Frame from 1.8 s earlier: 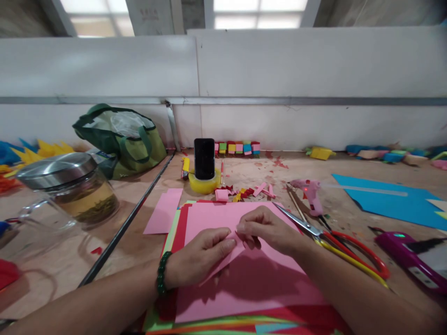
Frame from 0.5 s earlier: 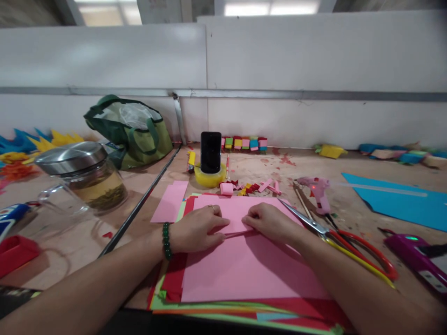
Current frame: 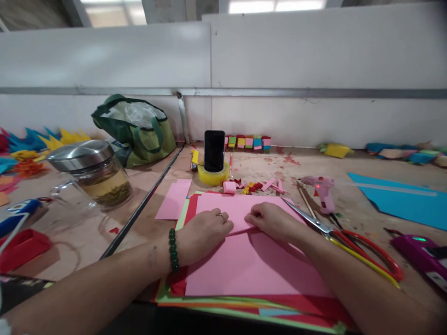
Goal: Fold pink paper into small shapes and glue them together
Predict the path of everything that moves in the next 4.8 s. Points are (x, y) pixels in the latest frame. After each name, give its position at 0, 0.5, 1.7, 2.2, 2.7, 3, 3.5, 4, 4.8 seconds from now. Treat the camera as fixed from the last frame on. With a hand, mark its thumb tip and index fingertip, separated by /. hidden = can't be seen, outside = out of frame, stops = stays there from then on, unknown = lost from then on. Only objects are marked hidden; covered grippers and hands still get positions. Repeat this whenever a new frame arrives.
small folded pink paper: (239, 223) (242, 219) (242, 214) (236, 205) (232, 220) (229, 220) (230, 221) (232, 225) (235, 226)
left hand: (218, 230)/(222, 235) (238, 236)/(232, 227) (237, 217)/(236, 228) (215, 209)/(221, 212) (213, 231)/(226, 222) (217, 227)/(217, 235) (210, 236)/(217, 236) (220, 251)/(217, 244) (241, 273)/(230, 227)
right hand: (248, 219)/(260, 226) (242, 211)/(254, 220) (249, 203)/(253, 210) (255, 212)/(255, 217) (255, 227)/(248, 232) (253, 228)/(240, 231) (245, 235)/(231, 232) (256, 243)/(247, 242) (232, 217)/(244, 227)

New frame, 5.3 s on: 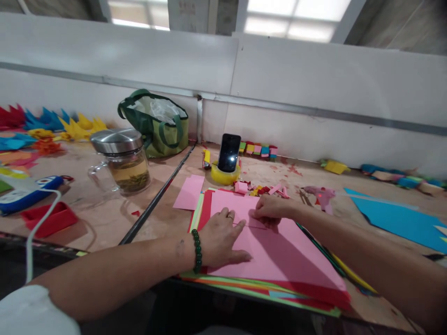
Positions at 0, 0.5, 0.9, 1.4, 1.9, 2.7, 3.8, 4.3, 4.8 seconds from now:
small folded pink paper: (249, 220) (250, 218) (246, 220) (250, 218) (241, 217) (237, 217) (247, 217) (245, 219) (248, 217)
left hand: (252, 260)/(244, 223) (250, 259)/(245, 226) (249, 255)/(237, 230) (247, 254)/(237, 230) (228, 251)/(236, 226) (220, 226)/(231, 226) (225, 232)/(236, 228) stops
right hand: (247, 217)/(261, 223) (252, 208)/(261, 217) (237, 211)/(248, 219) (266, 215)/(281, 225) (254, 226)/(257, 230) (243, 221)/(258, 226) (252, 213)/(263, 216) (238, 213)/(249, 219) (262, 211)/(278, 218)

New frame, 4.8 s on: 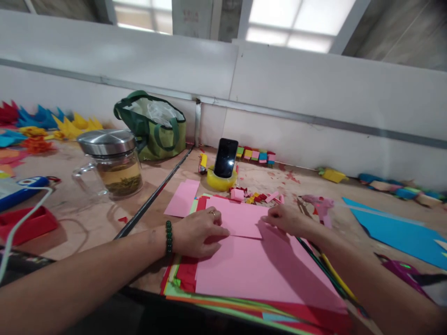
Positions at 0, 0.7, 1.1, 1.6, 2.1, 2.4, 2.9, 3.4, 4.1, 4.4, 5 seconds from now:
small folded pink paper: (243, 226) (239, 226) (235, 224) (235, 223) (242, 222) (236, 223) (235, 221) (240, 222) (231, 231) (233, 232) (240, 247)
left hand: (217, 243)/(227, 239) (217, 239)/(215, 243) (215, 236)/(216, 241) (226, 229)/(230, 218) (228, 247)/(224, 241) (226, 248)/(225, 244) (226, 249)/(227, 244) (222, 250)/(216, 248) (218, 227)/(236, 214) (222, 236)/(228, 235) (226, 244)/(228, 247)
right hand: (258, 221)/(274, 229) (257, 238)/(268, 241) (251, 233)/(253, 230) (245, 224)/(241, 227) (245, 212)/(244, 214) (240, 230)/(242, 234) (236, 233)/(245, 227) (258, 234)/(263, 232) (240, 221)/(238, 217) (233, 241)/(236, 230) (250, 253)/(242, 243)

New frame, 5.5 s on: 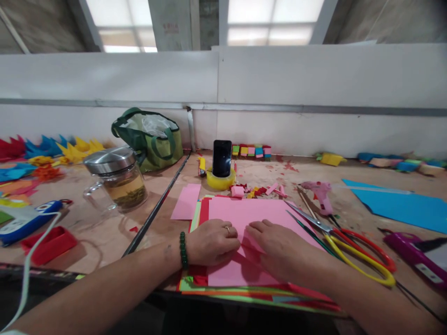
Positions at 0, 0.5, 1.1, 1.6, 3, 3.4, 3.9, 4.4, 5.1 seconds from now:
small folded pink paper: (248, 246) (250, 234) (240, 221) (241, 217) (237, 204) (238, 204) (237, 205) (239, 203) (240, 204)
left hand: (234, 249)/(233, 250) (235, 233)/(242, 224) (233, 232)/(229, 224) (237, 233)/(236, 222) (241, 202)/(231, 189) (237, 199)/(232, 194) (241, 210)/(236, 192) (244, 213)/(243, 195) (246, 213)/(243, 202)
right hand: (260, 250)/(250, 244) (256, 220)/(251, 218) (256, 230)/(244, 234) (246, 240)/(236, 233) (247, 205)/(244, 206) (240, 210)/(236, 201) (244, 213)/(239, 192) (240, 215)/(237, 203) (239, 214)/(239, 220)

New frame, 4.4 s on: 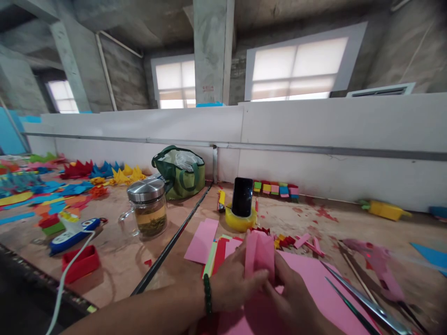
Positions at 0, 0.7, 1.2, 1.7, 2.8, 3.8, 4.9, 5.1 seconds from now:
small folded pink paper: (259, 256) (261, 258) (252, 249) (253, 249) (256, 254) (254, 252) (254, 259) (259, 252)
left hand: (265, 273)/(264, 246) (267, 274)/(264, 256) (255, 249)/(255, 248) (252, 253)/(252, 249) unknown
right hand: (261, 274)/(257, 255) (259, 272)/(259, 280) (276, 253)/(275, 233) (276, 272)/(264, 264) (274, 267)/(272, 259) (283, 260)/(280, 259) (280, 272)/(260, 263) (279, 267)/(266, 259)

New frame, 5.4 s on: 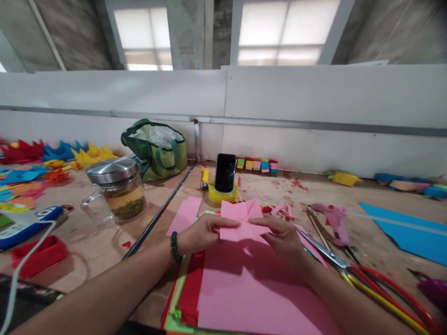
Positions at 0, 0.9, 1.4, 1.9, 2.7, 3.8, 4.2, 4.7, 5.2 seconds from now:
small folded pink paper: (242, 220) (238, 212) (241, 219) (240, 223) (239, 225) (239, 227) (235, 225) (236, 236) (244, 245)
left hand: (229, 238)/(240, 225) (232, 219)/(231, 222) (236, 225)/(229, 206) (233, 223)/(233, 222) (231, 221)/(231, 222) (228, 224)/(232, 224) (222, 206)/(227, 219) (235, 228)/(233, 236) (241, 228)/(238, 235)
right hand: (254, 231)/(249, 223) (249, 223)/(253, 228) (247, 225)/(249, 226) (247, 229)/(246, 223) (247, 229)/(245, 232) (246, 236)/(240, 224) (252, 240)/(236, 225) (248, 233)/(242, 227) (247, 233)/(244, 235)

